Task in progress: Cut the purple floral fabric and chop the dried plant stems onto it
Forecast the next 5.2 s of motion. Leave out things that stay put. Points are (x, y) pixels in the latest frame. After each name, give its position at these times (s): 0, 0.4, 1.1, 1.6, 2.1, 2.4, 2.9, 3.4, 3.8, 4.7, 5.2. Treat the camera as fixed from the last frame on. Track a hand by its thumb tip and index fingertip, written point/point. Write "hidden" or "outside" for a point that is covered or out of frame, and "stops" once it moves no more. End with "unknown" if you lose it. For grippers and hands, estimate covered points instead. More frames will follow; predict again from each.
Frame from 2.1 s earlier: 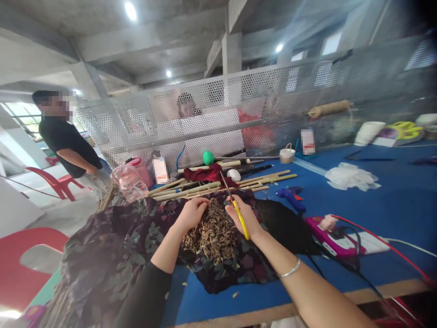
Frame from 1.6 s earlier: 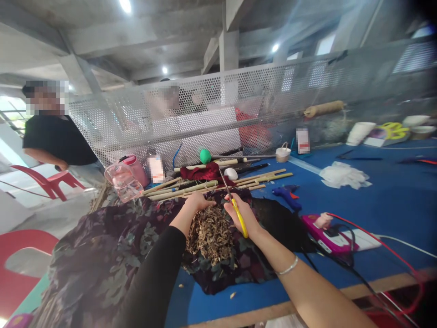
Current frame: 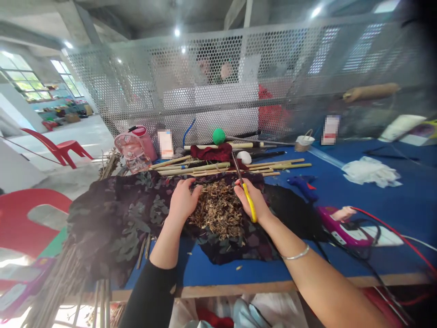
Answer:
yellow and red handled scissors: (244, 186) (265, 196) (254, 218) (248, 214) (266, 220) (261, 226) (248, 216) (251, 216) (276, 220) (271, 224) (249, 218)
pile of chopped dried plant stems: (217, 210) (223, 208) (218, 209) (219, 209) (221, 210) (222, 211) (220, 211) (220, 211) (224, 211) (226, 212) (218, 212)
left hand: (204, 190)/(199, 181) (225, 201)/(221, 188) (219, 198)/(219, 195) (217, 202)/(221, 199) (216, 196)/(212, 190) (217, 198)/(218, 194) (217, 203)/(221, 203) (211, 196)/(215, 194) (224, 181)/(223, 178) (217, 197)/(212, 185) (215, 196)/(208, 190)
right hand: (234, 186)/(235, 186) (257, 185)/(248, 194) (235, 197)/(242, 226) (227, 208)/(244, 222) (244, 198)/(250, 224) (240, 201)/(246, 230) (224, 206)/(238, 223) (230, 211)/(242, 222) (266, 198)/(259, 219) (254, 209)/(259, 229) (230, 197)/(237, 226)

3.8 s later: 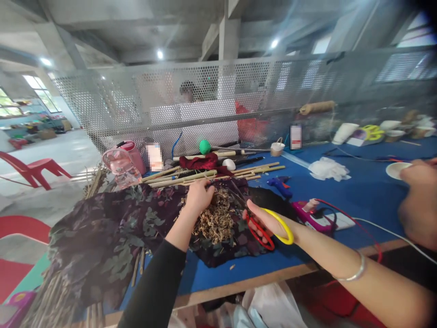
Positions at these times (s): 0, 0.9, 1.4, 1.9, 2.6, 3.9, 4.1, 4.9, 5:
yellow and red handled scissors: (258, 217) (255, 221) (236, 218) (232, 217) (250, 207) (227, 218) stops
left hand: (212, 187)/(211, 185) (207, 203)/(202, 192) (206, 202)/(199, 197) (208, 207)/(209, 205) (200, 209)/(195, 210) (212, 200)/(210, 201) (210, 201)/(210, 200) (209, 204)/(213, 205) (208, 205)/(213, 207)
right hand: (248, 199)/(245, 218) (239, 209)/(246, 228) (218, 200)/(227, 227) (214, 201)/(223, 224) (233, 209)/(242, 216) (214, 219)/(220, 206) (215, 222)/(221, 208) (216, 221)/(222, 212) (216, 221)/(222, 214)

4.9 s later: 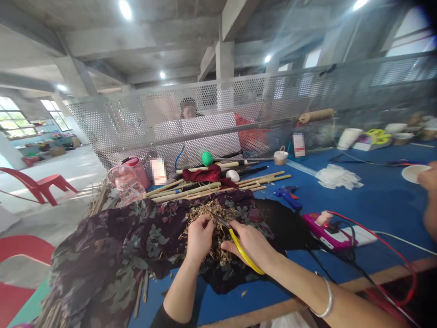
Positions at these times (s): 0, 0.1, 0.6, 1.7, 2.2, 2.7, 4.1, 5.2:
yellow and red handled scissors: (235, 240) (235, 238) (241, 240) (236, 243) (239, 237) (226, 213) (222, 211) (227, 214)
left hand: (214, 220)/(219, 221) (213, 221)/(218, 223) (207, 212)/(210, 211) (210, 222)/(212, 233) (205, 218)/(207, 228) (207, 215)/(212, 221) (207, 215)/(212, 223) (207, 214)/(209, 216)
right hand: (222, 240)/(228, 228) (223, 239)/(228, 231) (227, 244)/(233, 227) (226, 236)/(232, 236) (225, 238)/(232, 232) (215, 218)/(216, 215) (212, 215)/(210, 203) (215, 216)/(217, 205)

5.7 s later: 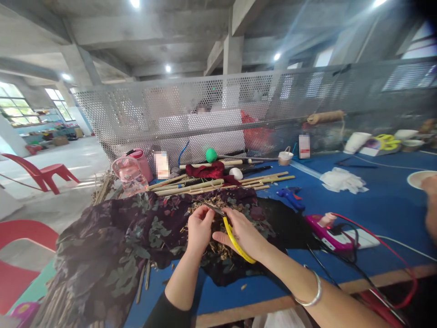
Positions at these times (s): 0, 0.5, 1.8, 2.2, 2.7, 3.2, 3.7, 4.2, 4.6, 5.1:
yellow and red handled scissors: (229, 231) (232, 232) (248, 236) (246, 236) (247, 237) (240, 219) (235, 224) (230, 230) (228, 229) (230, 227)
left hand: (213, 210)/(215, 213) (213, 208)/(213, 211) (200, 208)/(196, 209) (208, 240)/(199, 229) (200, 237)/(203, 230) (205, 217)/(205, 207) (205, 202)/(197, 199) unknown
right hand: (215, 233)/(221, 210) (218, 228)/(222, 223) (233, 233)/(235, 217) (233, 236)/(234, 220) (233, 234)/(235, 218) (225, 215)/(226, 206) (223, 228)/(225, 208) (218, 234)/(222, 213) (219, 228)/(222, 219) (219, 228)/(223, 213)

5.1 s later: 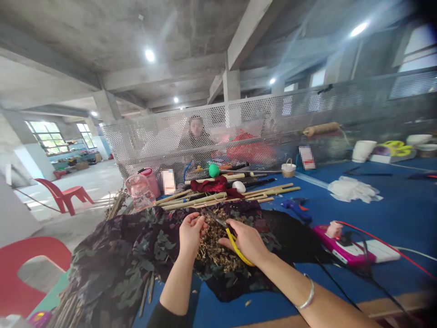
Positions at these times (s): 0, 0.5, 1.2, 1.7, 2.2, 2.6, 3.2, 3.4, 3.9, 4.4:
left hand: (205, 215)/(199, 215) (205, 216)/(200, 213) (209, 216)/(203, 213) (209, 220)/(203, 217) (209, 231)/(209, 223) (207, 224)/(208, 219) (210, 221)/(205, 214) (211, 222)/(206, 215) (214, 226)/(212, 221) (210, 228)/(208, 222)
right hand: (220, 238)/(224, 223) (222, 241)/(224, 222) (220, 242)/(224, 221) (221, 238)/(225, 219) (225, 230)/(229, 216) (225, 229)/(229, 215) (223, 236)/(227, 218) (221, 246)/(224, 222) (219, 245)/(222, 226) (221, 241)/(225, 233)

